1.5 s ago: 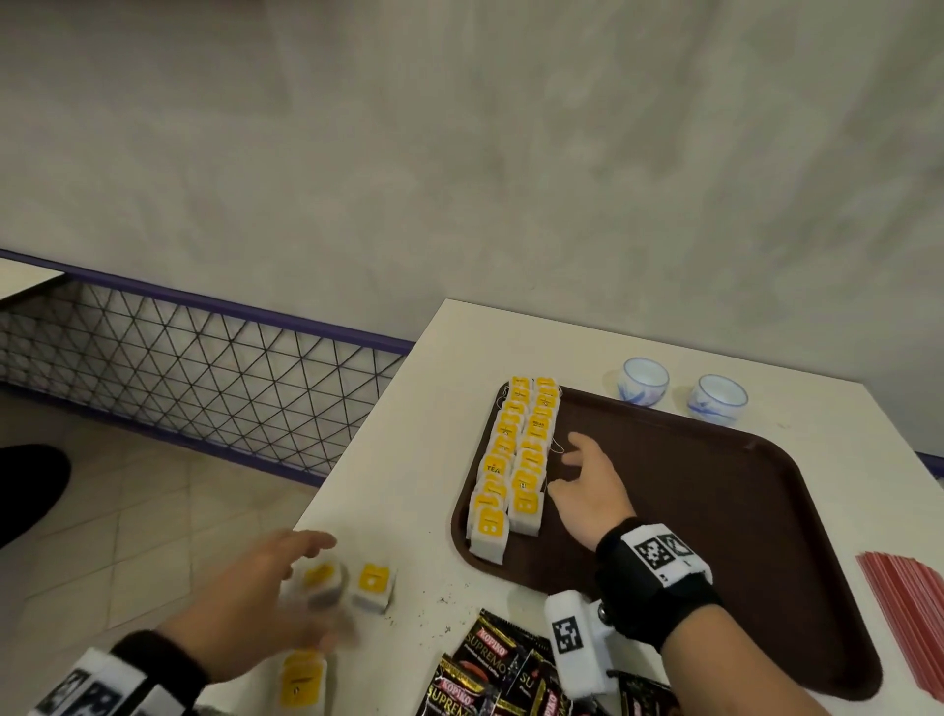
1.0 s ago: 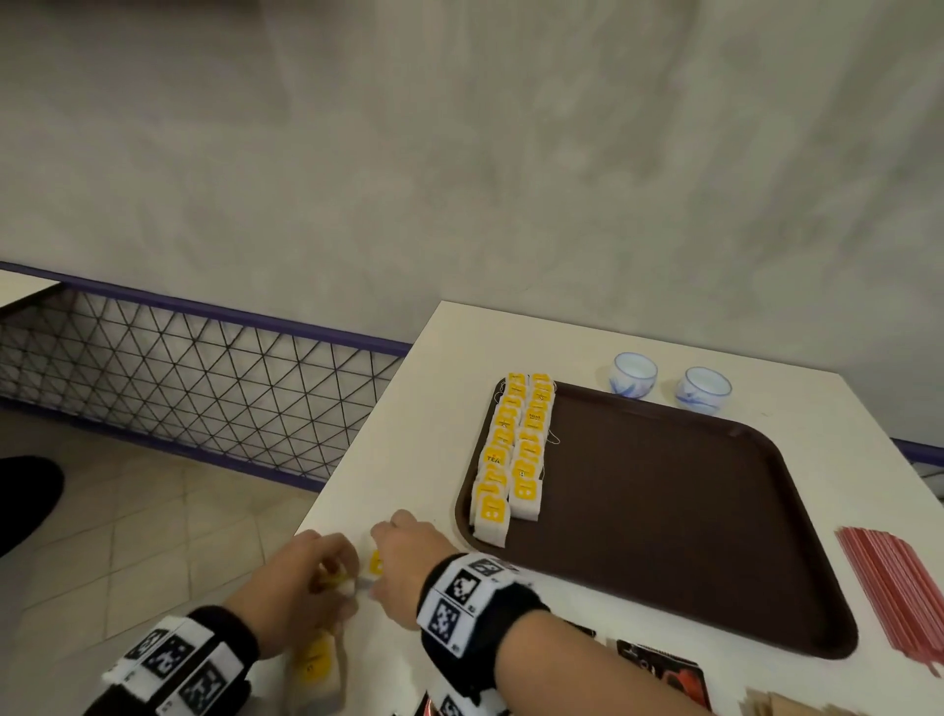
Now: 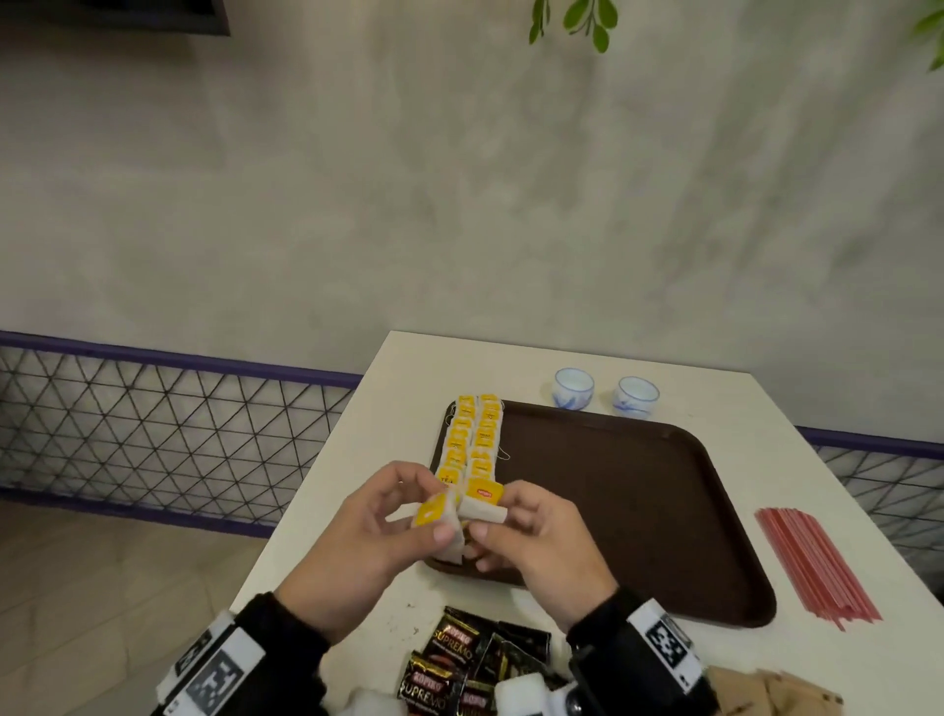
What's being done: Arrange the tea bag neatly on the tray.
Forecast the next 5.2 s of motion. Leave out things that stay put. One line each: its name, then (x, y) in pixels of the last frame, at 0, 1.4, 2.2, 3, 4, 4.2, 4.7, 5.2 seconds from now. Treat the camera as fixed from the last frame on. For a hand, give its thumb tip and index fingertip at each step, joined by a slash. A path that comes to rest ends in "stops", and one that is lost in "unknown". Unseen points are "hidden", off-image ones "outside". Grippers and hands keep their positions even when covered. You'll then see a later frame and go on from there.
white tea bag with yellow tag: (440, 518) (541, 550) (490, 512) (478, 514) (515, 511) (514, 514) (482, 527) (476, 508)
white tea bag with yellow tag: (484, 499) (556, 526) (502, 540) (486, 544) stops
white tea bag with yellow tag: (274, 695) (274, 695) (288, 666) (330, 635) (503, 532) (500, 537) (439, 557) (440, 554)
left hand: (454, 540)/(439, 500) (555, 543)/(541, 530) (329, 676)/(306, 611) (346, 632)/(344, 614) (492, 547)/(492, 519) (489, 545)/(491, 530) (433, 562)/(436, 552) (433, 559)/(437, 549)
right hand: (471, 529)/(472, 514) (555, 531)/(543, 540) (490, 518)/(506, 521) (494, 523)/(500, 506) (503, 537)/(503, 520) (509, 517)/(501, 521) (475, 522)/(484, 518) (467, 512)/(479, 477)

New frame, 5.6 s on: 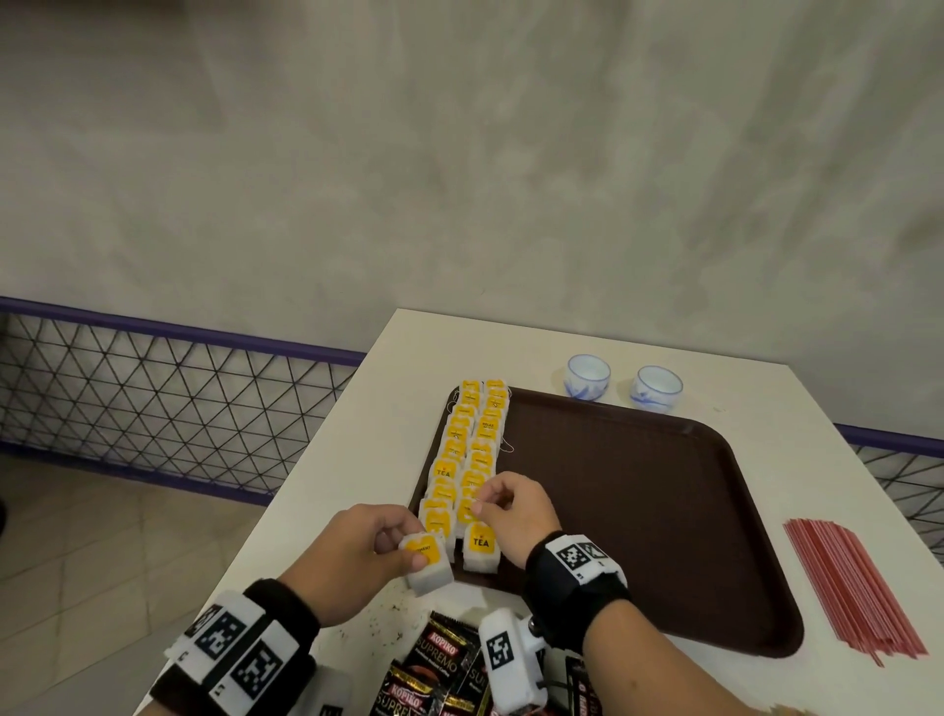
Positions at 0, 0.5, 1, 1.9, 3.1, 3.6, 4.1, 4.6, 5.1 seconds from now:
white tea bag with yellow tag: (481, 548) (481, 547) (492, 532) (482, 524) (472, 531) (474, 528) (473, 522) hidden hidden
white tea bag with yellow tag: (426, 561) (441, 563) (450, 570) (459, 570) (465, 570) (459, 562) (466, 551) (465, 545) (467, 541)
left hand: (424, 558)/(424, 552) (442, 556)/(441, 552) (452, 560)/(453, 557) (465, 563)/(461, 556) (461, 578)/(457, 564) (454, 563)/(454, 556) (461, 551)/(467, 538) (452, 551)/(448, 513) (470, 559)/(452, 518)
right hand: (473, 503)/(477, 502) (489, 511)/(494, 515) (480, 525)/(486, 510) (484, 539)/(467, 511) (469, 522)/(459, 511) (477, 531)/(483, 524) (480, 521)/(484, 522) (467, 552)/(481, 517) (469, 567)/(484, 517)

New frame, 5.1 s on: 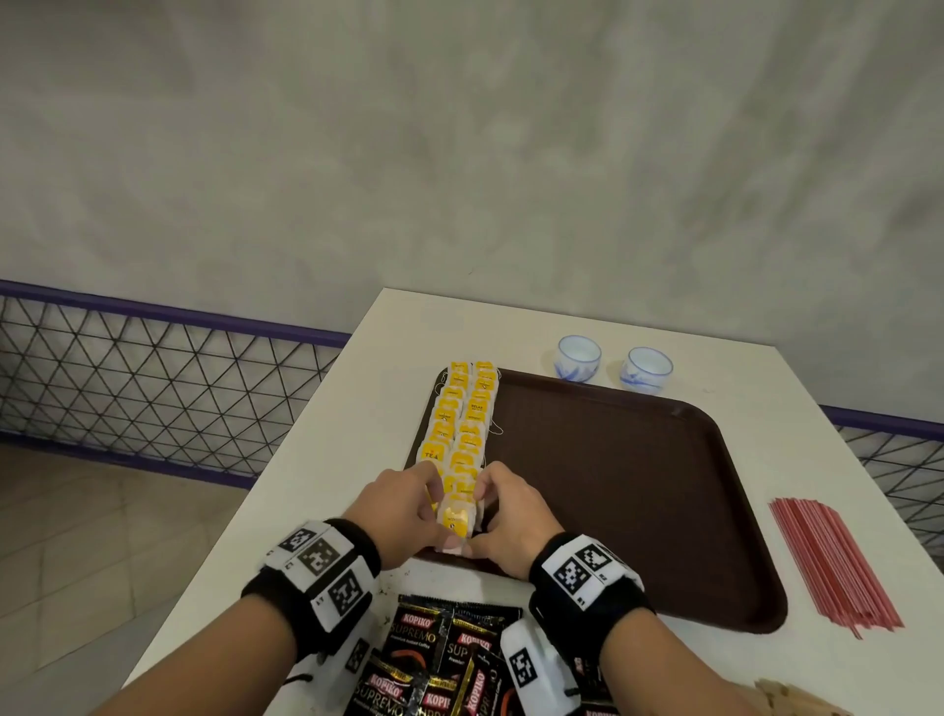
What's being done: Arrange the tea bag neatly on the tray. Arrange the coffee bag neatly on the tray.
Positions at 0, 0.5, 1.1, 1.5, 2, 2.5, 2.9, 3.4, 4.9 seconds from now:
left hand: (459, 543)/(440, 501) (439, 539)/(428, 493) (429, 518)/(431, 470) (434, 514)/(438, 479) (424, 518)/(424, 494) (457, 501)/(463, 457) (457, 508)/(462, 468) (465, 520)/(459, 460) outside/(309, 699)
right hand: (458, 550)/(473, 500) (464, 537)/(472, 495) (451, 543)/(473, 478) (449, 545)/(470, 491) (445, 547)/(467, 489) (469, 515)/(492, 451) (474, 519)/(480, 452) (465, 525)/(480, 451) outside/(697, 714)

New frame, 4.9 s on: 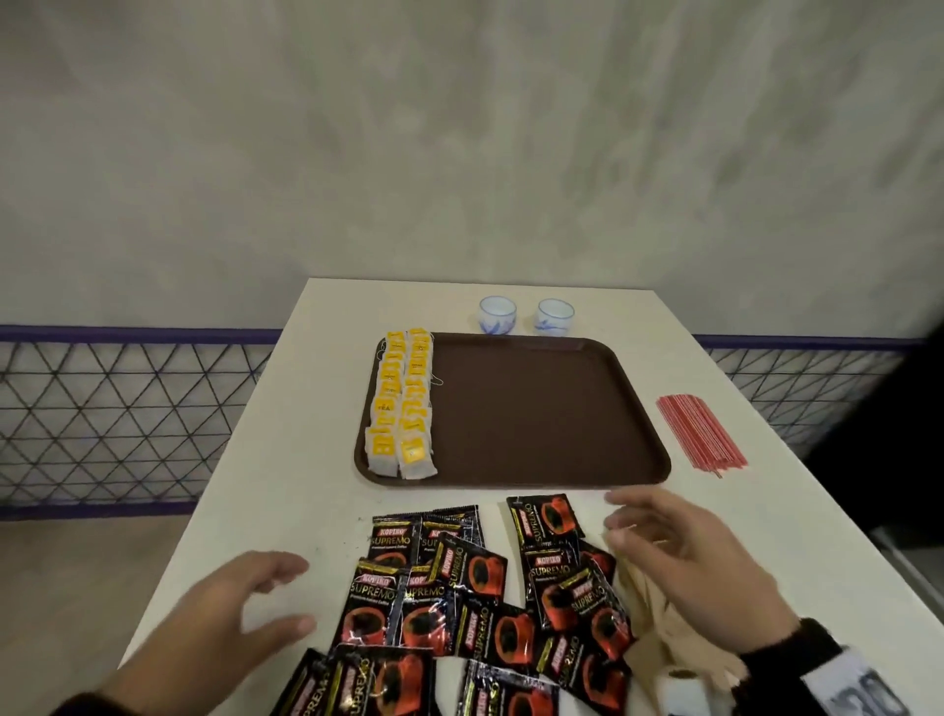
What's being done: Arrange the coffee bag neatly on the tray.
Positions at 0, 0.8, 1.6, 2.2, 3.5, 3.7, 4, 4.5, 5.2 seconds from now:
bunch of black coffee sachets: (450, 568) (421, 567) (443, 527) (460, 503) (523, 476) (509, 465) (503, 452) (496, 419) (499, 379)
left hand: (321, 647)/(317, 582) (373, 600)/(374, 548) (459, 480)/(434, 466) (457, 478)/(451, 442) (449, 455)/(444, 429) (500, 474)/(486, 422) (508, 452)/(501, 433) (490, 414)/(505, 390) (439, 411)/(426, 375)
right hand: (610, 538)/(600, 506) (453, 562)/(450, 498) (467, 500)/(468, 484) (474, 507)/(476, 465) (534, 501)/(533, 447) (525, 489)/(528, 428) (515, 487)/(516, 421) (507, 438)/(491, 388) (516, 388)/(502, 362)

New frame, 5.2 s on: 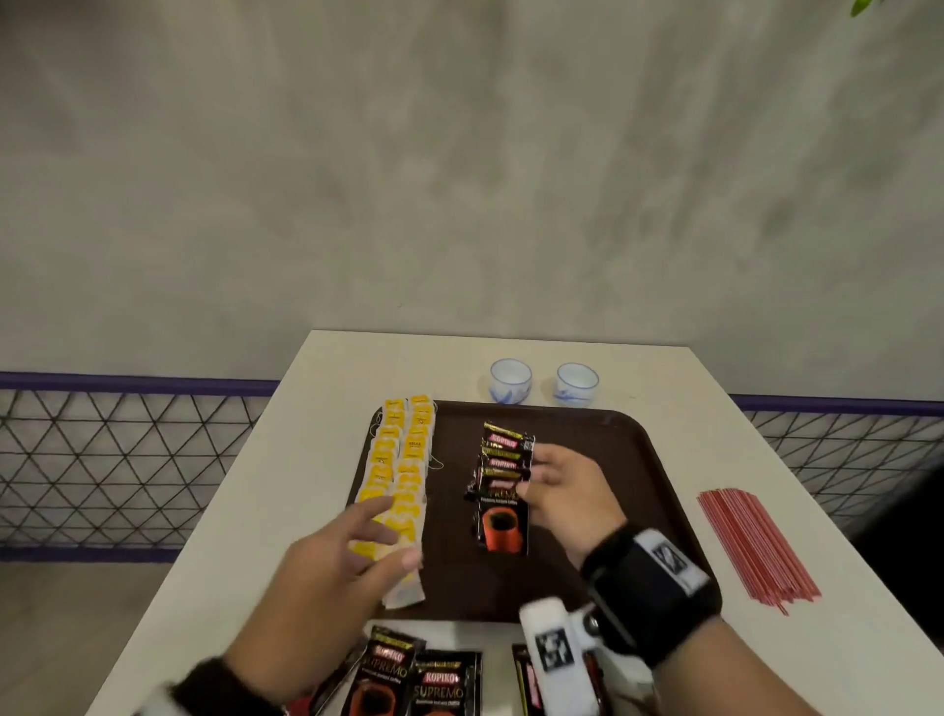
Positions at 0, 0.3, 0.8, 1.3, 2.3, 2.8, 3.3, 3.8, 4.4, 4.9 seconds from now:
bunch of black coffee sachets: (503, 489) (463, 421) (456, 420) (454, 422) (453, 425) (453, 429) (451, 430) (452, 418) stops
black coffee sachet with red cup: (305, 684) (305, 684) (305, 684) (305, 684) (305, 684) (305, 684) (305, 684) (305, 684) (293, 626) (466, 457)
black coffee sachet with red cup: (443, 691) (443, 691) (443, 691) (443, 691) (443, 691) (443, 691) (443, 691) (443, 691) (433, 710) (485, 597)
left hand: (419, 552)/(408, 496) (257, 593)/(244, 563) (239, 640)/(261, 594) (233, 634)/(251, 593) (461, 433)/(438, 414) (450, 424)/(427, 404) (385, 412)/(368, 396) (324, 644)/(314, 600) (302, 627)/(301, 629) (458, 450)/(466, 429)
right hand: (524, 498)/(509, 464) (477, 421)/(470, 414) (480, 412)/(479, 393) (468, 423)/(481, 403) (466, 437)/(485, 401) (470, 435)/(487, 400) (470, 431)/(484, 391) (446, 634)/(448, 583) (450, 680)/(455, 666) (504, 566)/(509, 557)

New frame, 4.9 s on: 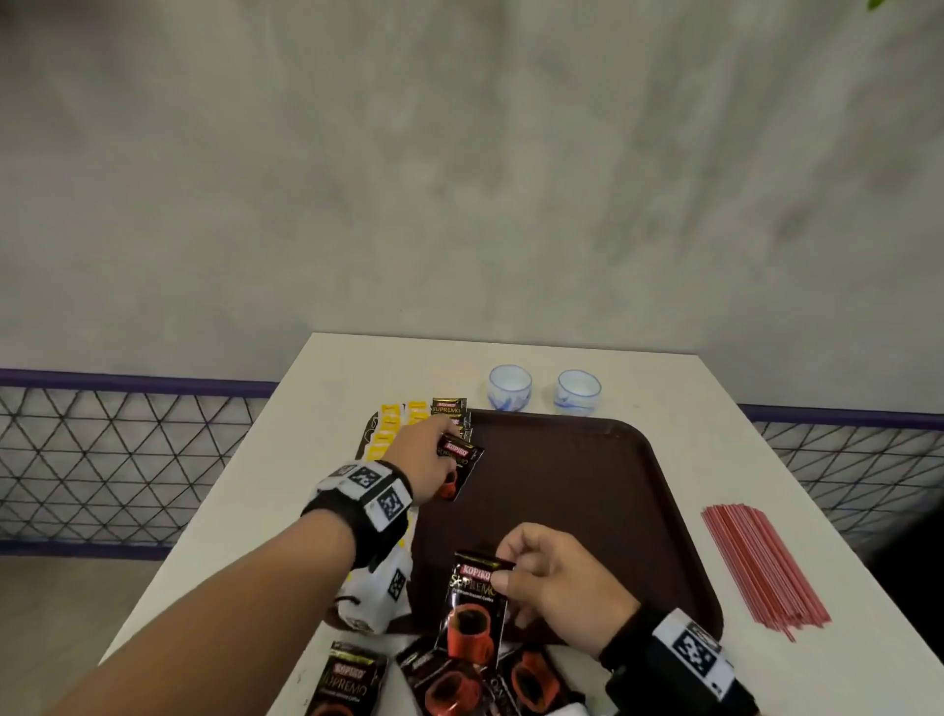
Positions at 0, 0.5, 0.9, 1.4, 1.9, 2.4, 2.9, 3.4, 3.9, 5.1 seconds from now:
black coffee sachet with red cup: (454, 466) (448, 462) (444, 446) (444, 446) (453, 441) (444, 449) stops
black coffee sachet with red cup: (474, 611) (489, 581) (471, 493) (457, 483) (449, 483) (442, 486) (438, 484) stops
black coffee sachet with red cup: (347, 687) (347, 687) (347, 687) (347, 687) (347, 687) (347, 687) (347, 687) (347, 697) (355, 702) (443, 493)
black coffee sachet with red cup: (443, 681) (443, 681) (443, 681) (443, 681) (443, 681) (443, 681) (443, 681) (430, 688) (443, 565) (455, 546)
left hand: (451, 458)/(460, 436) (453, 462)/(437, 427) (422, 453)/(411, 439) (444, 483)/(434, 464) (444, 494)/(428, 466) (447, 491)/(425, 453) (442, 492)/(430, 454) (359, 709)/(328, 659) outside/(328, 683) (429, 511)/(417, 489)
right hand: (492, 580)/(498, 571) (502, 557)/(507, 550) (490, 482)/(497, 472) (475, 469)/(487, 462) (462, 465)/(487, 445) (459, 465)/(467, 440) (464, 462)/(477, 432) (432, 695)/(445, 643) (464, 570)/(462, 537) (464, 501)/(470, 499)

